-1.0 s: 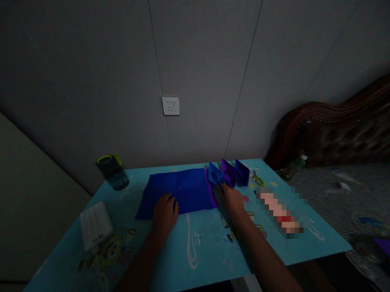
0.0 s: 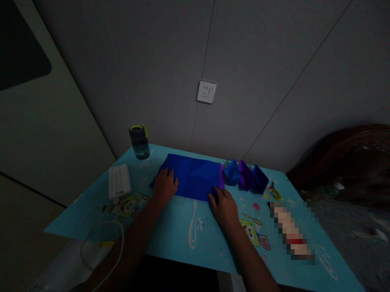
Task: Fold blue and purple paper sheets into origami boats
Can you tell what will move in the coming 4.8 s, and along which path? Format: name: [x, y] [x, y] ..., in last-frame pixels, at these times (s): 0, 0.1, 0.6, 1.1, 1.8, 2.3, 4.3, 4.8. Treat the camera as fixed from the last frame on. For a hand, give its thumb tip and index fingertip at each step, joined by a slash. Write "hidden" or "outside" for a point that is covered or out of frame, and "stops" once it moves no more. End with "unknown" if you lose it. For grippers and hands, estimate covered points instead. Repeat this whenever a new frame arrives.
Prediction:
creased blue paper sheet: [189, 176] [189, 176] [192, 175] [196, 174] [212, 174] [205, 180] [196, 173] [199, 181]
left hand: [176, 178]/[173, 170] [174, 177]/[170, 170] [171, 172]/[163, 166] [170, 170]/[165, 161] [177, 169]/[175, 157] [174, 171]/[194, 177] unknown
right hand: [211, 194]/[214, 187] [208, 193]/[211, 185] [208, 194]/[210, 185] [215, 188]/[232, 176] [225, 191]/[227, 179] [223, 200]/[214, 191] [204, 206]/[196, 196] [208, 207]/[202, 199]

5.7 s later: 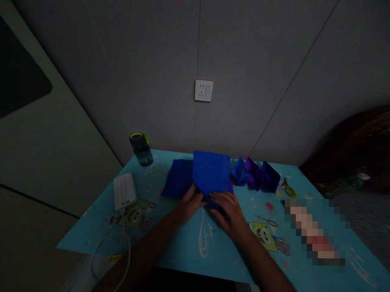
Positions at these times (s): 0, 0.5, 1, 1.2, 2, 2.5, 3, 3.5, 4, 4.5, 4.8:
creased blue paper sheet: [211, 178] [208, 183] [206, 182] [210, 192] [203, 208] [202, 208] [206, 200] [214, 191] [217, 197] [215, 193] [217, 198]
right hand: [213, 209]/[209, 200] [212, 214]/[201, 201] [213, 208]/[210, 204] [232, 194]/[234, 184] [223, 206]/[212, 195] [224, 210]/[208, 199] [227, 196]/[227, 185] [232, 195]/[238, 178] [222, 199]/[229, 180] [224, 197]/[230, 184] [221, 199]/[230, 194]

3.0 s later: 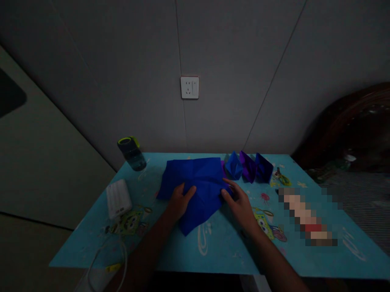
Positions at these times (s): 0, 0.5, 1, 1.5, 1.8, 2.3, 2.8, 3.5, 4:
creased blue paper sheet: [201, 199] [208, 188] [212, 194] [210, 190] [213, 195] [212, 194] [207, 186] [198, 184] [198, 188]
left hand: [197, 187]/[197, 188] [198, 187]/[198, 187] [211, 203]/[211, 198] [209, 196]/[208, 192] [210, 202]/[211, 199] [210, 201]/[209, 197] [207, 197]/[205, 193] [196, 185]/[193, 187] [199, 195]/[196, 195]
right hand: [221, 192]/[221, 181] [226, 191]/[232, 173] [217, 196]/[223, 175] [219, 194]/[223, 179] [216, 195]/[225, 189] [214, 195]/[218, 187] [209, 203]/[208, 183] [203, 206]/[194, 193] [211, 198]/[213, 192]

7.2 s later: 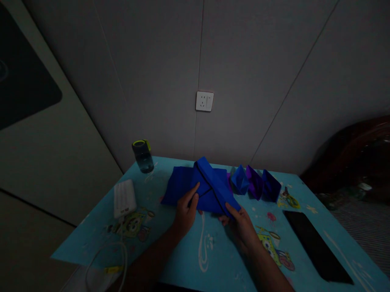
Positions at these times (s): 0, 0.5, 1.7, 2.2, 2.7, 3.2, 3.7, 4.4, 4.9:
creased blue paper sheet: [211, 188] [211, 201] [200, 191] [203, 192] [200, 195] [200, 198] [200, 198] [207, 190] [205, 190]
left hand: [196, 195]/[198, 184] [202, 199]/[205, 194] unknown
right hand: [225, 203]/[223, 206] [215, 219]/[214, 216] [210, 213]/[204, 203] [224, 204]/[230, 194] [230, 203]/[239, 200] [229, 203]/[230, 197] [229, 204]/[229, 203] [233, 199]/[232, 200] [229, 200]/[229, 200]

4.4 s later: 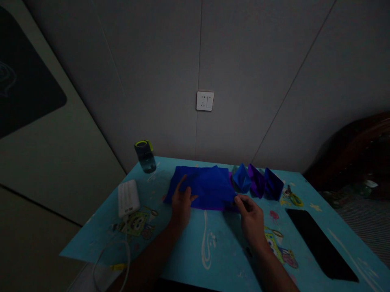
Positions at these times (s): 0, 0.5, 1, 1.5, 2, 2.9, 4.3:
creased blue paper sheet: [208, 188] [207, 188] [209, 191] [215, 189] [214, 190] [219, 186] [210, 187]
left hand: [189, 187]/[185, 179] [184, 187]/[177, 181] [191, 189]/[186, 181] [196, 193]/[194, 186] [190, 188]/[191, 184] [200, 196]/[200, 186] [213, 202]/[214, 199]
right hand: [235, 198]/[234, 198] [231, 198]/[231, 198] [235, 198]/[236, 197] [243, 197]/[244, 196] [241, 198]/[242, 198] [243, 194]/[245, 196] [216, 211]/[208, 200]

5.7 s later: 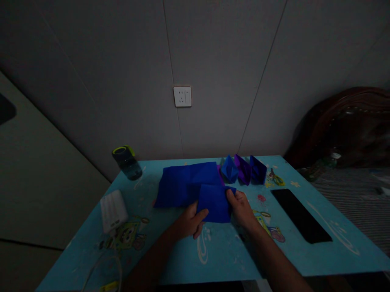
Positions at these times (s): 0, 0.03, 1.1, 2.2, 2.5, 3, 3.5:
creased blue paper sheet: [215, 203] [216, 203] [204, 189] [202, 187] [204, 190] [205, 200] [209, 206]
left hand: [208, 209]/[211, 207] [207, 209]/[210, 210] [195, 196]/[194, 185] [192, 195]/[184, 179] [192, 198]/[191, 184] [196, 199]/[194, 199] [199, 198]/[193, 193]
right hand: [226, 190]/[218, 194] [227, 190]/[218, 194] [213, 196]/[210, 207] [218, 201]/[212, 190] [213, 208]/[209, 196] [217, 199]/[214, 196] [217, 196]/[218, 195]

